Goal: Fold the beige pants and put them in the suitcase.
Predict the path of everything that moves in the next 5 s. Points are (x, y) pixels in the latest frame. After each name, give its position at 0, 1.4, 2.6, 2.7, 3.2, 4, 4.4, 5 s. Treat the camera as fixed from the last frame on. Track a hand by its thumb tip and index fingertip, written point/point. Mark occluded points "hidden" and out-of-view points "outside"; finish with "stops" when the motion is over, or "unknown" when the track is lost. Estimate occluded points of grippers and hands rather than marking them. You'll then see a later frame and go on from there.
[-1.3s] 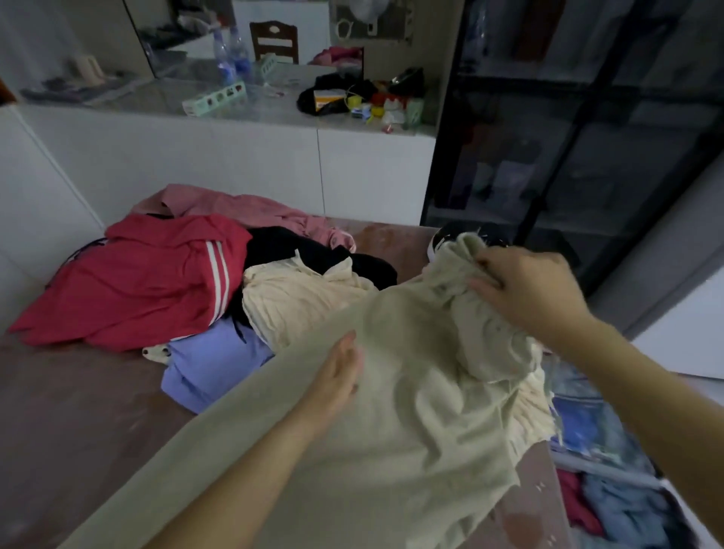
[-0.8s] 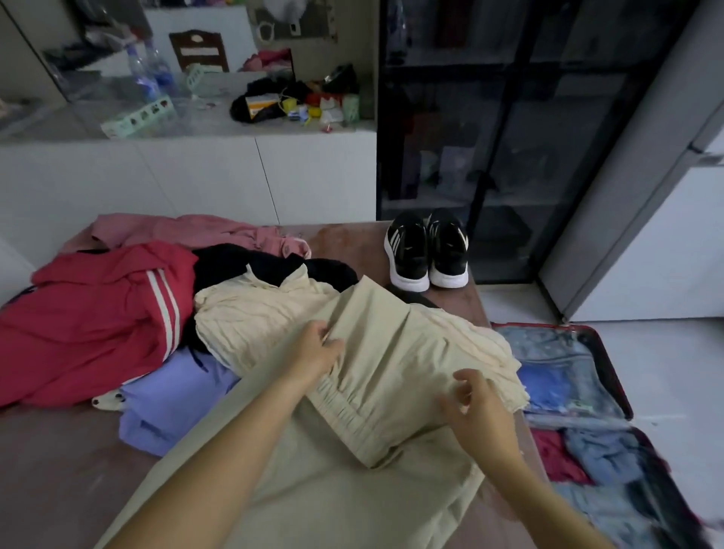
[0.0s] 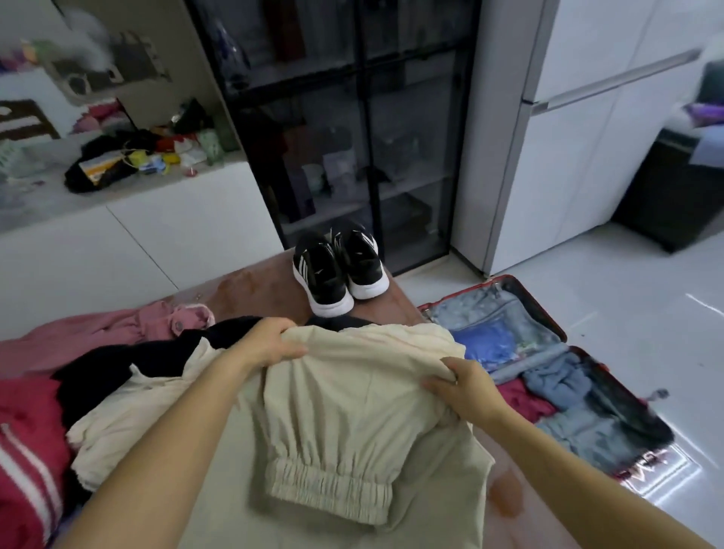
beige pants: (351, 436) outside (365, 485) (355, 445) (334, 418) (347, 529) (351, 543) (353, 519)
left hand: (310, 348)/(301, 338) outside (275, 362)/(277, 362) (263, 311)/(268, 310) (237, 303)/(248, 303) outside (253, 451)/(246, 419) (239, 389)/(233, 419)
right hand: (426, 381)/(444, 390) outside (426, 375)/(461, 378) (414, 323)/(444, 332) (412, 301)/(428, 303) outside (427, 483)/(424, 461) (413, 417)/(424, 429)

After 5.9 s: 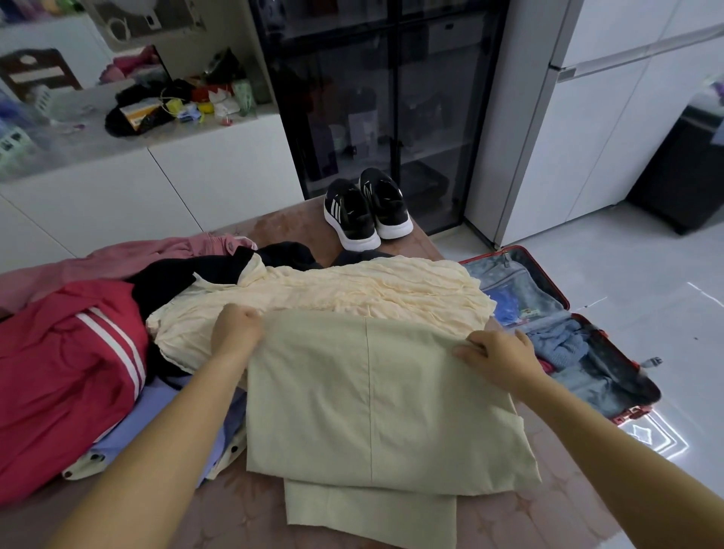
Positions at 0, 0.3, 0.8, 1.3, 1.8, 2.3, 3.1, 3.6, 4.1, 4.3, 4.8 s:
beige pants: (382, 413) (381, 419) (376, 418) (373, 438) (378, 444) (382, 443) (371, 487) (366, 498) (376, 510) (375, 509) (380, 502)
left hand: (253, 314)/(256, 319) (326, 340)/(322, 309) (362, 423)/(372, 374) (371, 430)/(371, 373) (327, 370)/(327, 320) (373, 458)/(383, 415) (246, 443)/(212, 412) (328, 383)/(321, 390) (341, 447)/(337, 418) (302, 483)/(306, 434) (287, 468)/(296, 449)
right hand: (458, 344)/(471, 353) (430, 362)/(442, 330) (403, 466)/(397, 472) (400, 500)/(389, 436) (407, 383)/(416, 345) (404, 357)/(403, 357) (424, 547)/(415, 546) outside/(377, 487) (399, 511)/(408, 427) (402, 527)/(426, 456) (458, 498)/(456, 475)

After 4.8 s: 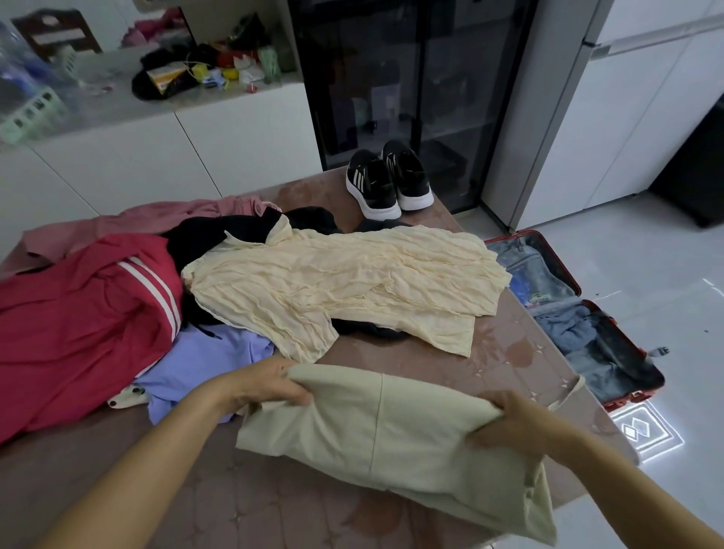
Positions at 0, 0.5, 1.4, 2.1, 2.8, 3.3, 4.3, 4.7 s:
beige pants: (396, 439) (421, 415) (420, 424) (477, 426) (678, 344) (564, 363) (536, 373) (532, 376)
left hand: (314, 404)/(320, 392) (327, 390)/(325, 380) (340, 408)/(300, 363) (391, 410)/(402, 379) (648, 355)/(621, 339) (547, 368)/(528, 359) (528, 381)/(518, 365) (525, 385)/(522, 368)
right hand: (467, 441)/(466, 422) (475, 385)/(498, 381) (512, 415)/(535, 359) (532, 422)/(523, 379) (721, 340)/(710, 305) (596, 358)/(577, 345) (543, 374)/(539, 361) (540, 373)/(536, 364)

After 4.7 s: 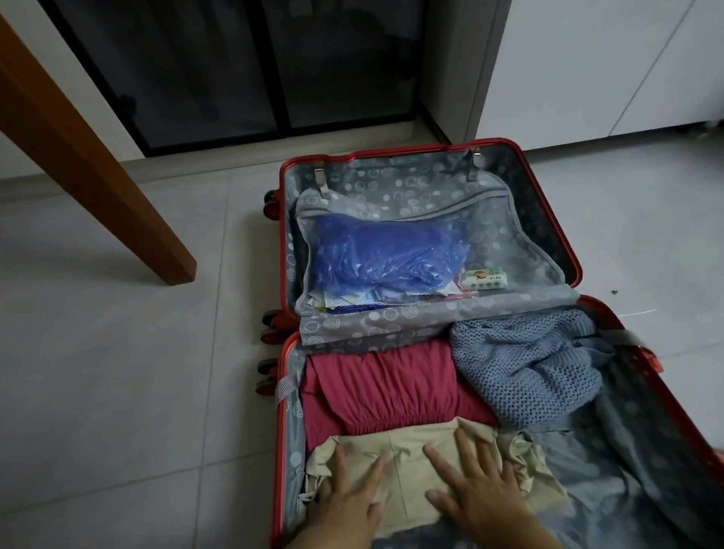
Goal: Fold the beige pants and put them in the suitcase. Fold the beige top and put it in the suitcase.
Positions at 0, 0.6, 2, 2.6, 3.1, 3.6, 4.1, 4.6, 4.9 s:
beige pants: (409, 473) (429, 472) hidden hidden hidden hidden hidden hidden hidden
left hand: (382, 500)/(388, 447) (378, 465)/(369, 393) unknown
right hand: (430, 470)/(438, 436) (558, 501)/(530, 442) unknown

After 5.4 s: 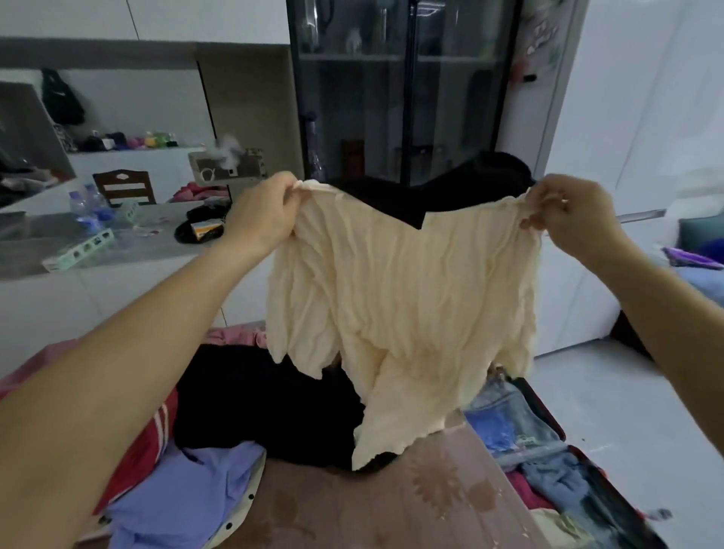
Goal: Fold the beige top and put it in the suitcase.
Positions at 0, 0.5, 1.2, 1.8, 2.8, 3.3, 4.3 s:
cream crinkled top with black collar: (407, 300) (459, 316) (417, 424) (351, 488) (354, 490) (354, 490) (364, 502)
left hand: (302, 184)/(295, 199) (359, 188)/(371, 192) (265, 345)/(279, 343) (163, 485)/(169, 485) outside outside outside
right hand: (556, 212)/(528, 209) (616, 204)/(577, 191) (469, 408)/(464, 391) outside outside (420, 508)/(420, 486) (520, 489)/(504, 483)

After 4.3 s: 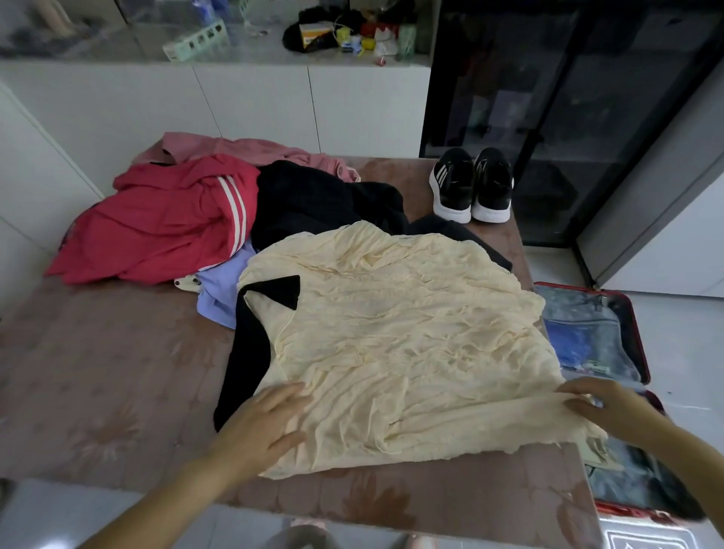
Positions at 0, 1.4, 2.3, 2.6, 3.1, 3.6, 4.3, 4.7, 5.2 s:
cream crinkled top with black collar: (402, 351) (400, 350) (405, 346) (401, 340) (405, 363) (410, 380) stops
left hand: (308, 431)/(314, 397) (276, 444)/(293, 451) (339, 248)/(328, 230) (332, 224)/(325, 228) (312, 313)/(330, 320) (313, 308)/(317, 282) (296, 301)/(294, 299) stops
right hand: (573, 407)/(556, 394) (529, 418)/(506, 425) (471, 274)/(469, 255) (478, 255)/(492, 259) (492, 321)/(508, 321) (473, 310)/(474, 300) (494, 302)/(502, 296) (528, 274)/(534, 291) (513, 285)/(519, 286)

